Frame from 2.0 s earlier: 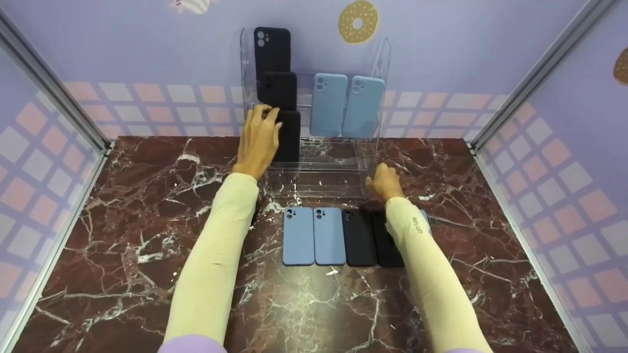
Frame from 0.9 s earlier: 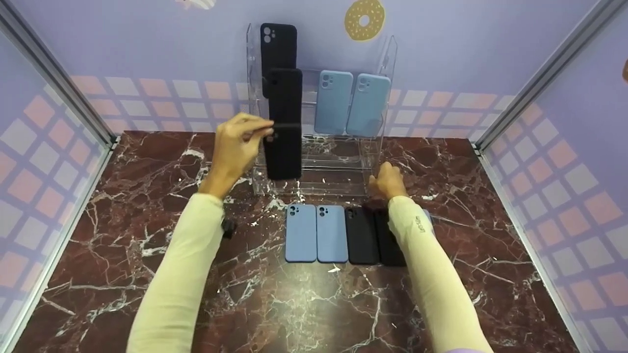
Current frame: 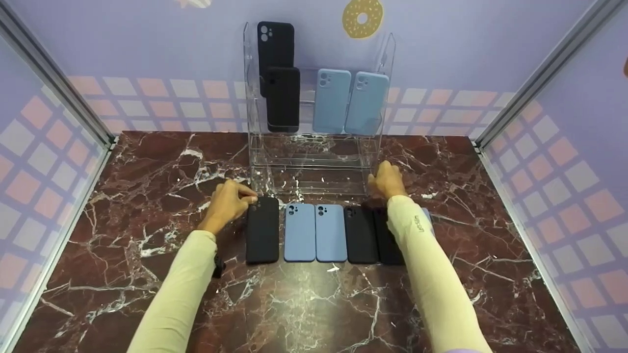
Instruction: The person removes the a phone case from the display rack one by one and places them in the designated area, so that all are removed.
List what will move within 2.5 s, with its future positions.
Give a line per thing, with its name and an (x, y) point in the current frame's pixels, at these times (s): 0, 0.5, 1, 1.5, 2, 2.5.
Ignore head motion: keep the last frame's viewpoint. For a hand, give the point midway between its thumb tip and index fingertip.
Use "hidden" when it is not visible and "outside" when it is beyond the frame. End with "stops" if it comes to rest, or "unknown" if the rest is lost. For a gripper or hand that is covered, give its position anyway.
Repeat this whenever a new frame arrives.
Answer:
left hand: (253, 192) (260, 195) (261, 195) (275, 151) (345, 96) (369, 85)

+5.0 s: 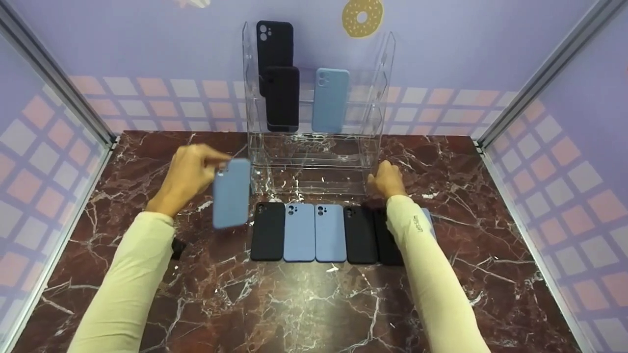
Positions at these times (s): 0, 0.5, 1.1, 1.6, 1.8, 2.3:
light blue phone case: (232, 193) (227, 225) (235, 230) stops
left hand: (220, 160) (222, 189) (232, 196) (228, 180) (230, 146) (309, 80)

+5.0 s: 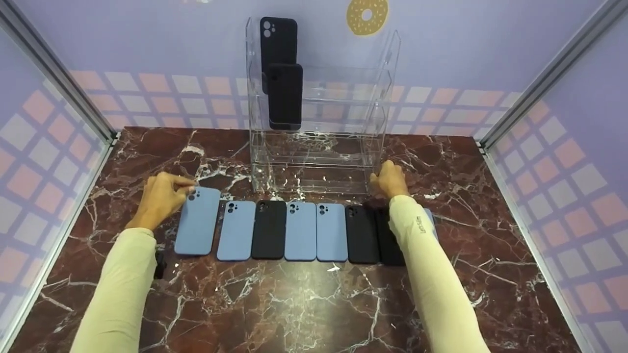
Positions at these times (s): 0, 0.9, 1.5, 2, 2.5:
light blue phone case: (197, 222) (203, 228) (206, 232) (206, 232) hidden
left hand: (192, 183) (197, 194) (197, 147) (250, 87) (280, 76)

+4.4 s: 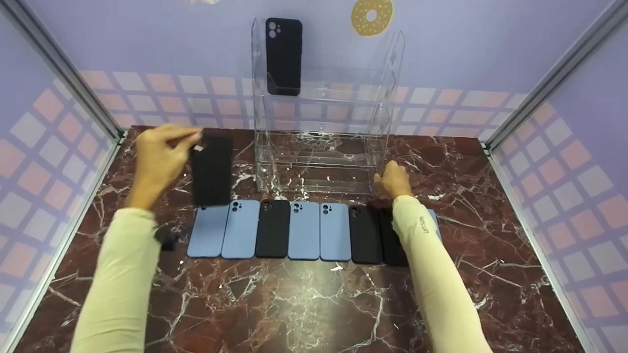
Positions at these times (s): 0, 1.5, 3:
black phone case: (211, 171) (176, 224) hidden
left hand: (198, 129) (174, 187) (241, 27)

